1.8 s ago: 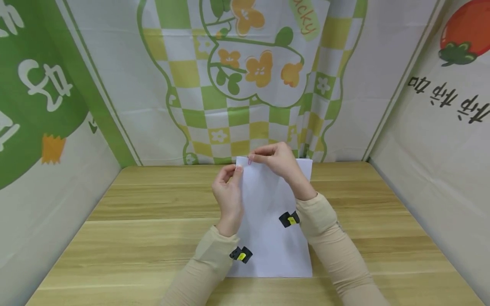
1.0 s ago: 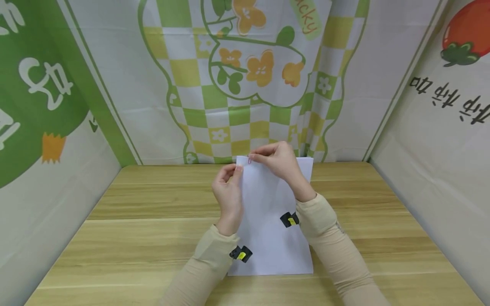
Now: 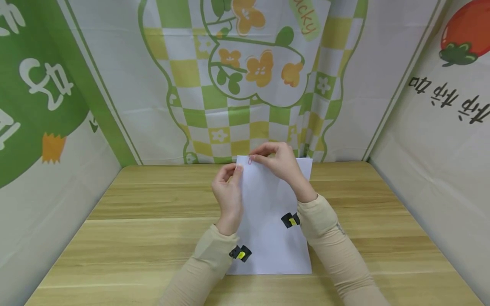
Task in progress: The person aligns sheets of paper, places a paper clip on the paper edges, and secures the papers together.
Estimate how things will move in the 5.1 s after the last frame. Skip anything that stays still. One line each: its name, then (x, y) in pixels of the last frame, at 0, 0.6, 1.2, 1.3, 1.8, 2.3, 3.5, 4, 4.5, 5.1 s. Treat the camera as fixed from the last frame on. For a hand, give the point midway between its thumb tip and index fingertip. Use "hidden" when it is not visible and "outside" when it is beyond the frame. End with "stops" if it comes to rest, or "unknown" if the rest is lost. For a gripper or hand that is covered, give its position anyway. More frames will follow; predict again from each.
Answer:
small red paper clip: (250, 160) (250, 161) (250, 161) (251, 161) (249, 160) (251, 161) (249, 161) (246, 161) (243, 163) (240, 162)
left hand: (235, 165) (235, 165) (235, 165) (235, 166) (234, 164) (236, 165) (234, 165) (231, 165) (228, 166) (224, 166)
right hand: (245, 156) (244, 157) (244, 160) (244, 160) (244, 158) (246, 159) (243, 159) (253, 159) (277, 161) (291, 167)

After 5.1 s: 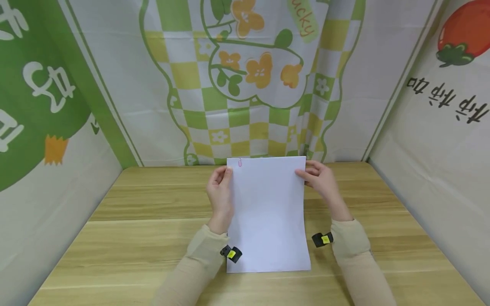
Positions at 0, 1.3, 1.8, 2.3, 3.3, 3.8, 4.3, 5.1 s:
small red paper clip: (240, 162) (241, 158) (240, 158) (239, 156) (241, 154) (241, 159) (244, 166) (245, 172)
left hand: (225, 167) (225, 181) (228, 188) (226, 185) (228, 184) (228, 188) (230, 191) (230, 195)
right hand: (290, 167) (290, 181) (289, 181) (287, 181) (287, 184) (286, 186) (287, 191) (287, 194)

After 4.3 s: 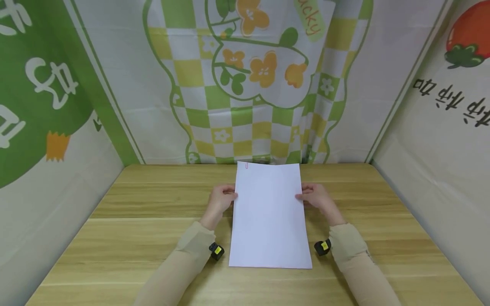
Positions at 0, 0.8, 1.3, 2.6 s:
small red paper clip: (247, 166) (248, 172) (247, 177) (246, 182)

